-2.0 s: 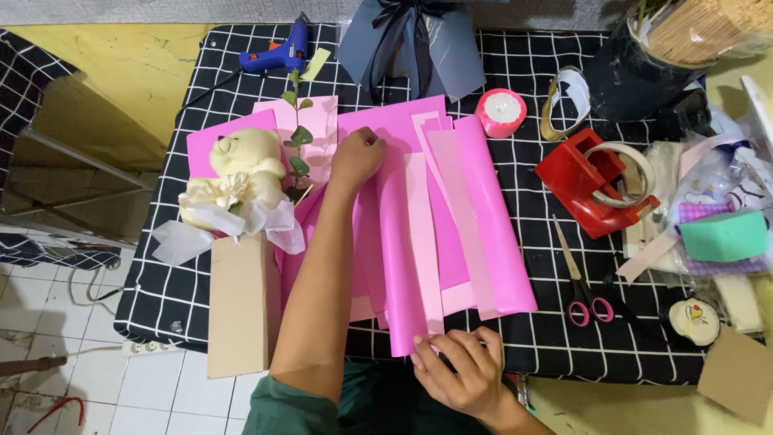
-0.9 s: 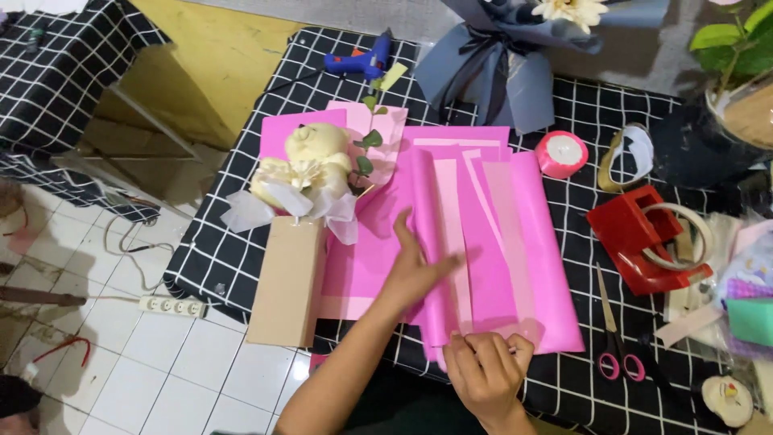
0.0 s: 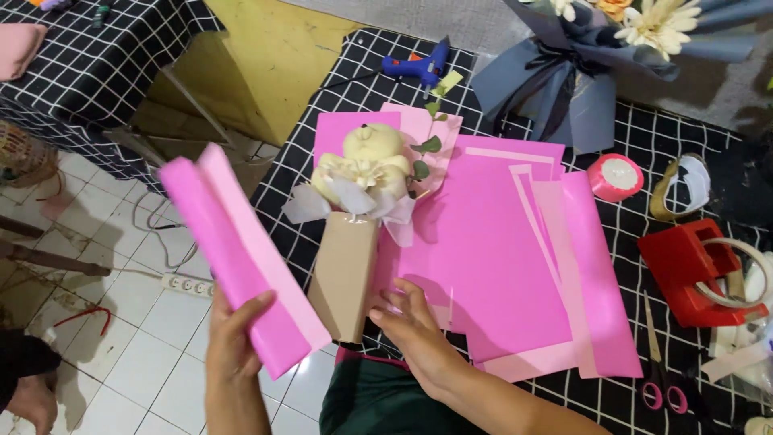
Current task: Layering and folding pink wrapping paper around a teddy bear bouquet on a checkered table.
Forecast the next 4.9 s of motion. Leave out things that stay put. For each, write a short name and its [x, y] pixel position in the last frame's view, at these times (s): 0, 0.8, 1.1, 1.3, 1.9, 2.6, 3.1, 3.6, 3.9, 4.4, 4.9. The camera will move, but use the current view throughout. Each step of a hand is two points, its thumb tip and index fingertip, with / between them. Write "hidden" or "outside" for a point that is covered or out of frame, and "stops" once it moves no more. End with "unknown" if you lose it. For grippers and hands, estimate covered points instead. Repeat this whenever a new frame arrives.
teddy bear bouquet with cardboard base: [360, 205] [392, 199] [419, 216] [412, 231] [412, 231] [414, 231] [418, 231] [426, 237] stops
folded pink wrapping paper: [242, 260] [290, 255] [342, 249] [346, 247] [343, 254] [347, 241] [350, 231] [349, 219] [349, 220] [353, 219] [356, 218]
left hand: [266, 302]/[243, 266] [307, 282]/[271, 243] [359, 274]/[317, 231] [367, 278]/[336, 242] [344, 292]/[337, 272] [361, 288]/[371, 282] [370, 281]/[377, 274] [368, 275]/[389, 276] [369, 276]/[391, 283] [377, 279]/[393, 278] [376, 279]/[394, 272]
right hand: [377, 314]/[393, 281] [409, 316]/[409, 271] [432, 344]/[436, 298] [421, 356]/[431, 313] [424, 365]/[433, 315] [422, 369]/[429, 315] [424, 371]/[434, 310] [428, 380]/[437, 325] [426, 384]/[437, 331] [426, 386]/[432, 330] [431, 389]/[437, 331]

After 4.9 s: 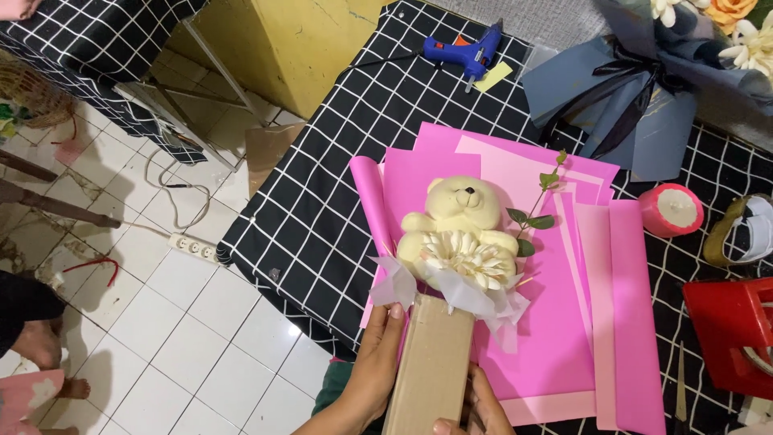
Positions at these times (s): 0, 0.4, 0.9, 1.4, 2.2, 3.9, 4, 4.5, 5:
teddy bear bouquet with cardboard base: [457, 266] [459, 267] [458, 268] [460, 268] [462, 271] [564, 176] [570, 178] [564, 181] [566, 172]
folded pink wrapping paper: [379, 236] [383, 234] [382, 237] [378, 235] [383, 225] [424, 48] [436, 55] [433, 56] [424, 41]
left hand: [396, 311]/[415, 301] [402, 314]/[418, 300] [404, 316]/[404, 288] [403, 318]/[404, 288] [430, 340]/[412, 292] [506, 278]/[516, 231] [511, 282]/[523, 236] [510, 286]/[525, 239] [514, 284]/[518, 221]
right hand: [440, 427]/[451, 359] [441, 430]/[451, 361] [440, 430]/[450, 365] [440, 433]/[450, 363] [441, 434]/[452, 366] [501, 316]/[520, 267] [499, 318]/[526, 266] [495, 318]/[522, 270] [634, 386]/[675, 341]

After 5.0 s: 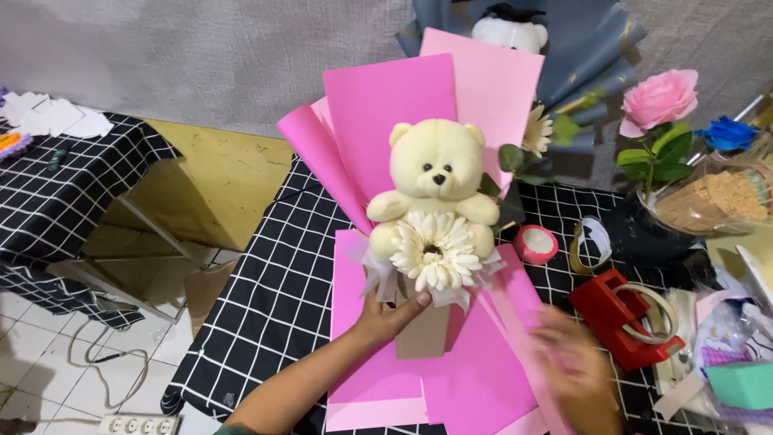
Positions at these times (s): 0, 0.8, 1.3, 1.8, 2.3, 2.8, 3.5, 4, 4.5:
teddy bear bouquet with cardboard base: [432, 217] [435, 211] [434, 212] [437, 215] [435, 217] [431, 215] [435, 204] [450, 194] [452, 194]
folded pink wrapping paper: [326, 163] [324, 156] [326, 162] [326, 160] [321, 156] [316, 154] [324, 145] [351, 138] [374, 150]
left hand: [425, 298]/[417, 256] [428, 295]/[411, 249] [427, 293]/[411, 251] [429, 297]/[418, 258] [426, 297]/[415, 258] [425, 295]/[412, 254] [426, 286]/[402, 245] [434, 279]/[405, 248] [418, 271]/[407, 254]
right hand: [532, 351]/[542, 309] [674, 341]/[691, 341] [685, 344]/[698, 337] [696, 337]/[709, 343] [693, 342]/[694, 364] [686, 345]/[689, 371] [687, 387]/[691, 385] [461, 358]/[430, 340] [412, 270]/[412, 210]

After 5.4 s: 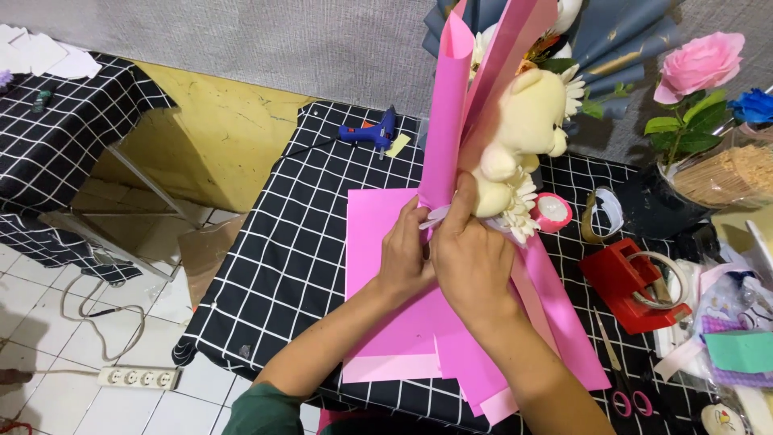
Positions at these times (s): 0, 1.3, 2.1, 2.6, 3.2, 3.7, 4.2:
teddy bear bouquet with cardboard base: [501, 163] [472, 188] [444, 162] [418, 154] [400, 152] [397, 153] [398, 160]
folded pink wrapping paper: [447, 115] [347, 99] [335, 124] [293, 84] [267, 91] stops
left hand: [449, 240]/[432, 220] [410, 242]/[384, 206] [394, 227]/[361, 200] [408, 237]/[389, 188] [396, 239]/[384, 199] [394, 238]/[379, 194] [386, 241]/[374, 195]
right hand: [451, 226]/[468, 173] [436, 275]/[428, 251] [661, 373]/[666, 352] [673, 332]/[694, 310] [657, 312]/[672, 305] [657, 310]/[666, 301] [672, 310]/[676, 309]

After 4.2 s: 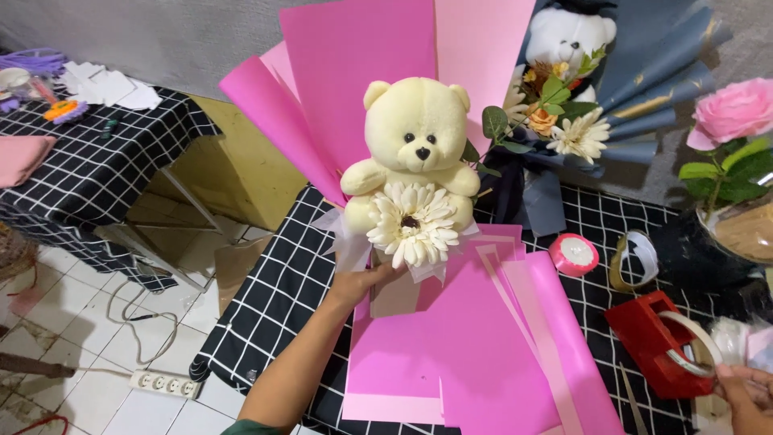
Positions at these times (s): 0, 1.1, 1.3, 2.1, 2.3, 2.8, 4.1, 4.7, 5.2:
teddy bear bouquet with cardboard base: [408, 190] [390, 201] [468, 235] [469, 291] [462, 292] [467, 312] [467, 297] [465, 310] [478, 294]
folded pink wrapping paper: [284, 121] [286, 191] [417, 332] [443, 362] [439, 358] [430, 354] [439, 362] [436, 371] [453, 377]
left hand: [391, 268]/[384, 222] [394, 270]/[378, 250] [407, 278]/[382, 259] [385, 294]/[381, 306] [388, 293]/[370, 319] [366, 295]/[361, 317] [384, 305]/[371, 321] [388, 307]/[373, 320] [370, 281]/[371, 260]
right hand: [726, 371]/[732, 371] [727, 388]/[716, 392] [725, 404]/[718, 398] [715, 338]/[705, 316] [541, 296]/[488, 273] [422, 265]/[330, 236] [444, 245]/[406, 221] [451, 261]/[429, 258] [515, 185]/[490, 179]

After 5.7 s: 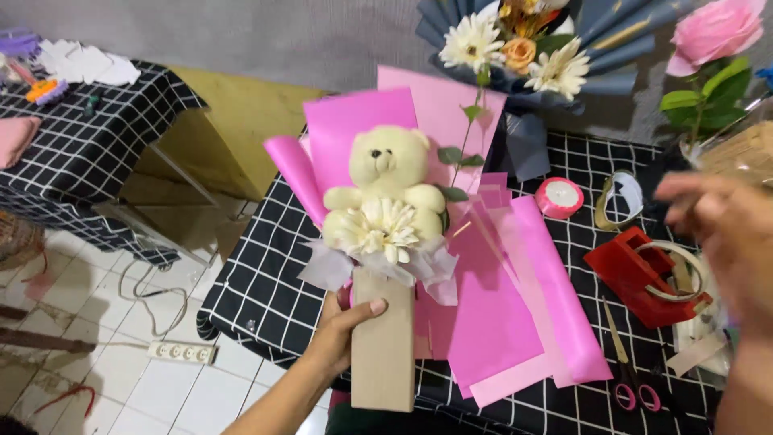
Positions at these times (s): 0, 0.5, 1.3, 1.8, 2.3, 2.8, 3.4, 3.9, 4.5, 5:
teddy bear bouquet with cardboard base: [386, 236] [390, 267] [398, 269] [412, 277] [413, 279] [411, 276] [415, 282] [416, 281] [414, 271] [415, 271]
folded pink wrapping paper: [297, 179] [316, 239] [323, 249] [333, 247] [336, 245] [336, 246] [337, 245] [339, 244] [338, 234] [338, 234]
folded pink wrapping paper: [553, 290] [553, 290] [493, 292] [482, 257] [485, 255] [483, 257] [484, 251] [486, 246] [482, 229] [482, 225]
left hand: [376, 307]/[373, 281] [387, 329]/[372, 309] [392, 342]/[380, 322] [407, 350]/[392, 323] [408, 351]/[390, 321] [403, 347]/[388, 318] [409, 358]/[392, 334] [412, 355]/[395, 329] [417, 350]/[389, 304] [420, 346]/[387, 313]
right hand: [703, 206]/[674, 183] [583, 328]/[590, 304] [496, 333]/[536, 285] [453, 328]/[487, 280] [458, 334]/[489, 281] [459, 334]/[486, 283] [457, 341]/[484, 295] [454, 341]/[449, 330] [451, 327]/[447, 329] [453, 325]/[449, 325]

